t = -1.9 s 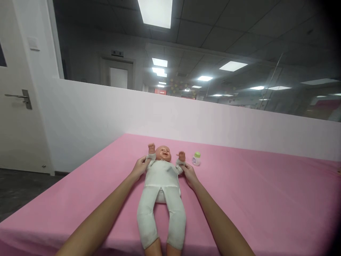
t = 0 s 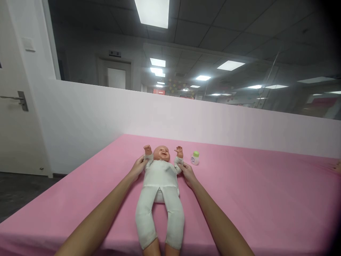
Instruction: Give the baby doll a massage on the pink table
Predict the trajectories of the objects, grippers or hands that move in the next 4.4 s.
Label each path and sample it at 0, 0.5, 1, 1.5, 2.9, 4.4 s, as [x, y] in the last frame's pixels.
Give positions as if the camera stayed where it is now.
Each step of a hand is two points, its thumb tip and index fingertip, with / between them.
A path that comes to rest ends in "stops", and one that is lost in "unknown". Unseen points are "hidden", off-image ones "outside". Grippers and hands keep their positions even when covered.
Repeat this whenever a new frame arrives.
left hand: [151, 159]/[151, 159] [150, 158]/[151, 159] [151, 158]/[151, 159] [150, 159]/[151, 159] [149, 157]/[150, 161] [143, 152]/[140, 152]
right hand: [178, 164]/[176, 165] [178, 164]/[176, 164] [178, 163]/[177, 165] [178, 164]/[177, 163] [179, 161]/[176, 165] [182, 170]/[186, 175]

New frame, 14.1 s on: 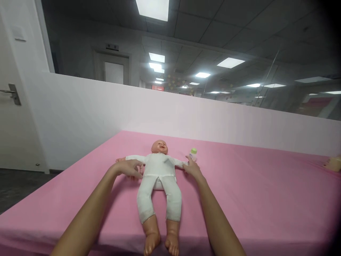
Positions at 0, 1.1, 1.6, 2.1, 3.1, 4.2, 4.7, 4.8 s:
left hand: [141, 179]/[142, 174] [142, 206]/[157, 196] [157, 177]/[162, 164] [159, 170]/[162, 161] [155, 167]/[159, 157] [148, 170]/[156, 163] [152, 166]/[156, 160] [149, 168]/[156, 162]

